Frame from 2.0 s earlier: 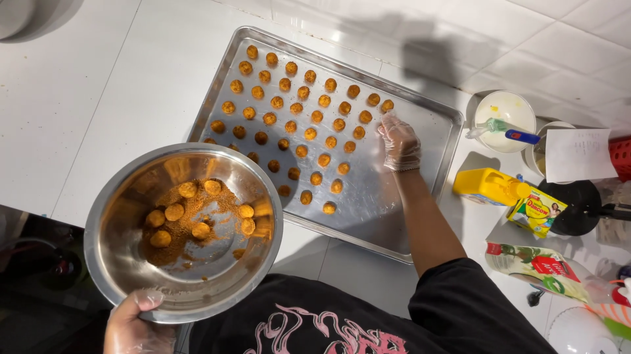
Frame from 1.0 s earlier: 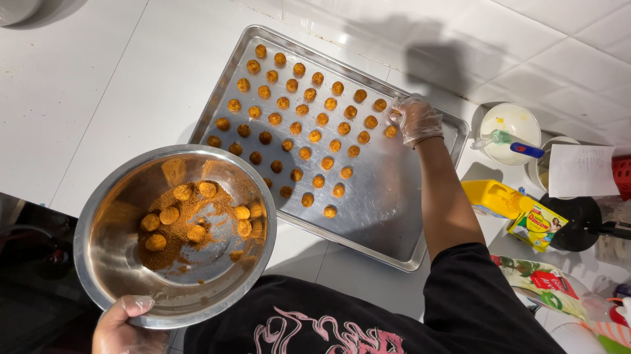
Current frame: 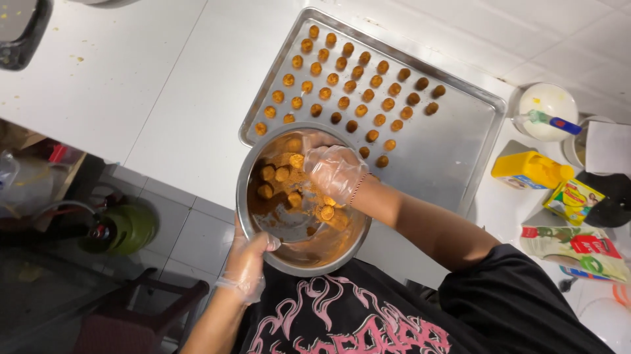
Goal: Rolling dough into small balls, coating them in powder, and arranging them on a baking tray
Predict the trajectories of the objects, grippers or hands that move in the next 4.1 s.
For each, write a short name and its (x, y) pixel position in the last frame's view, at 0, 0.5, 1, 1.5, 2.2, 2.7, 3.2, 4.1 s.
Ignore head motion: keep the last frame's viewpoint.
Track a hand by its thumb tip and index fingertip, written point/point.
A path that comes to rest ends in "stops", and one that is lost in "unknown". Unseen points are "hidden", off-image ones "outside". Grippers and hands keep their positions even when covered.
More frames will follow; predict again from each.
steel bowl with brown powder: (304, 200) (301, 183) (258, 165) (271, 171) (305, 183) (291, 182) (256, 176) (256, 182)
coated dough ball: (350, 126) (412, 122) (441, 107) stops
coated dough ball: (330, 201) (330, 201) (330, 201) (330, 201) (358, 173) (383, 147) (419, 140) hidden
left hand: (270, 243)/(258, 204) (266, 228)/(264, 206) (237, 213)/(232, 189) (245, 225)/(237, 230) (273, 236)/(259, 206) (262, 232)/(263, 216) (236, 227)/(234, 214) (236, 233)/(239, 217)
right hand: (325, 153)/(318, 135) (386, 140)/(388, 122) (419, 125)/(426, 112) (434, 120)/(447, 111) (336, 177)/(334, 182) (384, 156)/(391, 133) (417, 141)/(425, 129) (414, 138)/(416, 130)

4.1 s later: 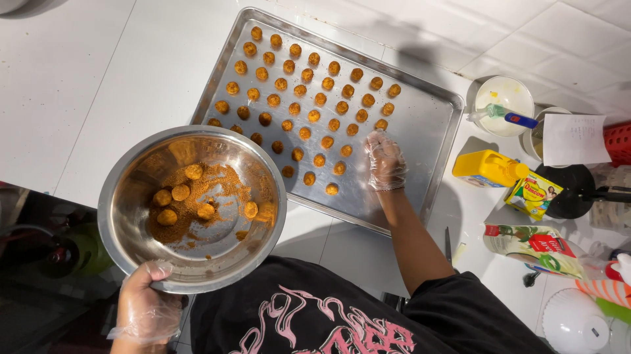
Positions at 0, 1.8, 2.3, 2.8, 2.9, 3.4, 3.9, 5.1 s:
steel bowl with brown powder: (192, 209) hidden hidden hidden (168, 184) (91, 192) (137, 182) (229, 196)
coated dough ball: (250, 209) hidden hidden (383, 243) (398, 216) (371, 158) hidden (362, 154)
right hand: (371, 144)/(372, 136) (306, 300)/(299, 292) (314, 340)/(317, 314) (375, 258)/(385, 223) (404, 216)/(404, 201) (371, 158)/(376, 148) (363, 156)/(363, 145) (219, 209)/(212, 193)

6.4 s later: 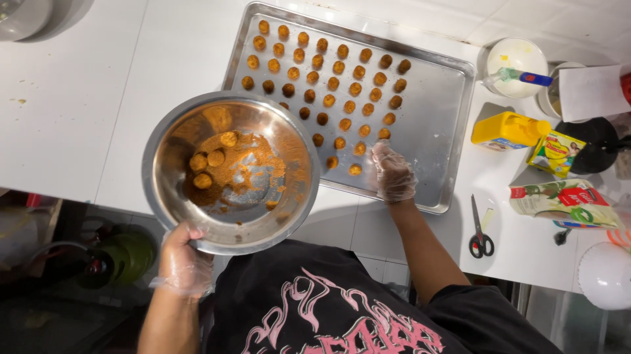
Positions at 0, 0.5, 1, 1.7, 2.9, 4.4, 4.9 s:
steel bowl with brown powder: (231, 173) (277, 178) (275, 190) (235, 168) (289, 182) (229, 167) (293, 169)
coated dough ball: (216, 158) (216, 158) (236, 174) (374, 170) hidden (374, 171) (374, 171)
coated dough ball: (229, 139) (229, 139) (229, 139) (229, 139) (229, 139) (419, 70) (423, 69)
left hand: (204, 231)/(208, 215) (239, 231)/(230, 203) (240, 235)/(233, 201) (203, 223)/(201, 216) (249, 236)/(248, 213) (210, 221)/(202, 205) (257, 217)/(247, 189)
right hand: (375, 156)/(377, 146) (251, 170)/(250, 159) (251, 177)/(258, 165) (372, 173)/(372, 161) (293, 160)/(287, 148) (417, 77)/(420, 57) (300, 162)/(290, 139)

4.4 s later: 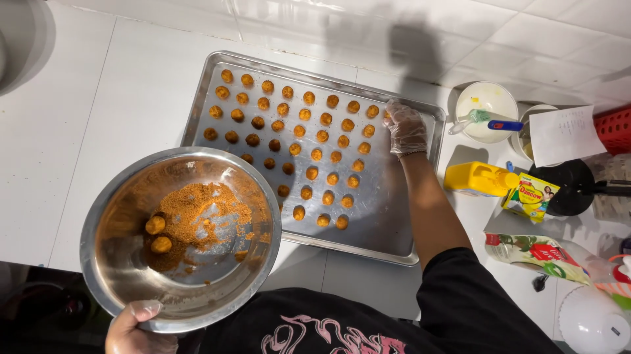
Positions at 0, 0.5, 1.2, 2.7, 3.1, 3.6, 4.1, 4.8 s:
steel bowl with brown powder: (181, 239) (242, 242) (252, 279) (216, 234) (243, 267) (234, 245) (120, 230) (29, 229)
coated dough ball: (156, 224) (156, 224) (221, 235) hidden (390, 129) stops
coated dough ball: (161, 244) (161, 244) (161, 244) (161, 244) (226, 222) (298, 197) (384, 153) (387, 149)
left hand: (155, 306)/(151, 283) (212, 289)/(207, 252) (218, 308)/(222, 272) (198, 286)/(191, 254) (216, 310)/(205, 256) (199, 288)/(203, 256) (102, 298)/(97, 248) (43, 287)/(71, 251)
right hand: (388, 118)/(388, 101) (247, 244)/(232, 225) (247, 237)/(234, 228) (357, 151)/(360, 145) (200, 256)/(207, 249) (302, 201)/(295, 191) (386, 153)/(385, 140) (414, 155)/(415, 143)

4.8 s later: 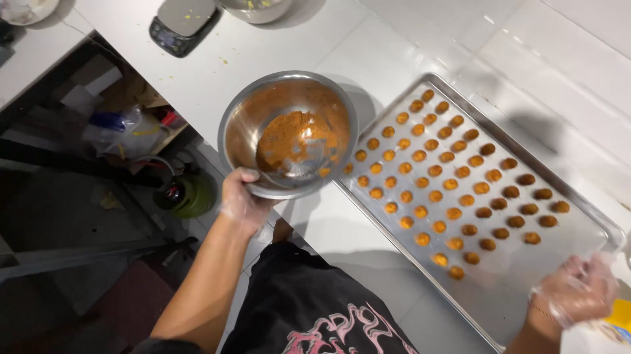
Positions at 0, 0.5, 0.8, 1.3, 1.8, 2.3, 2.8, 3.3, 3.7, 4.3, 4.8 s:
steel bowl with brown powder: (288, 135) (308, 62) (305, 42) (303, 37) stops
left hand: (256, 177)/(267, 162) (291, 96)/(295, 98) (281, 77)/(283, 82) (277, 145)/(278, 127) (265, 143)/(267, 127) (259, 143)/(261, 126) (258, 140)/(259, 124) (254, 138)/(257, 122) stops
right hand: (584, 260)/(598, 251) (518, 302)/(529, 305) (478, 285)/(468, 289) (378, 179)/(413, 168) (418, 196)/(454, 190) (392, 188)/(424, 177) (409, 175)/(438, 168) (424, 162)/(451, 151) (435, 149)/(464, 139) (454, 137)/(488, 119) (380, 206)/(412, 189)

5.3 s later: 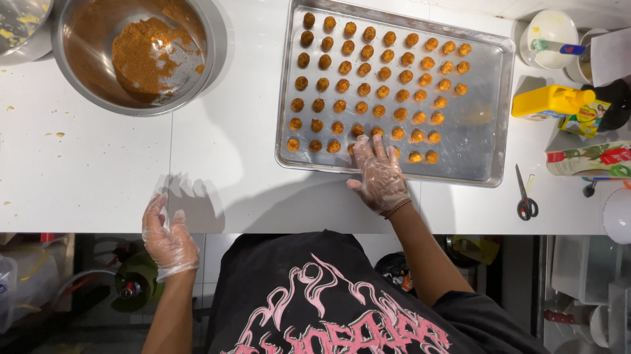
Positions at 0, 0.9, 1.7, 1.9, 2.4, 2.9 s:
left hand: (179, 214)/(165, 200) (196, 210)/(184, 195) (197, 205)/(185, 193) (196, 205)/(184, 193) (193, 206)/(182, 189) (193, 205)/(180, 189)
right hand: (344, 182)/(357, 145) (359, 179)/(376, 147) (367, 133)/(382, 107) (366, 135)/(381, 107) (370, 112)/(383, 86) (372, 88)/(386, 62)

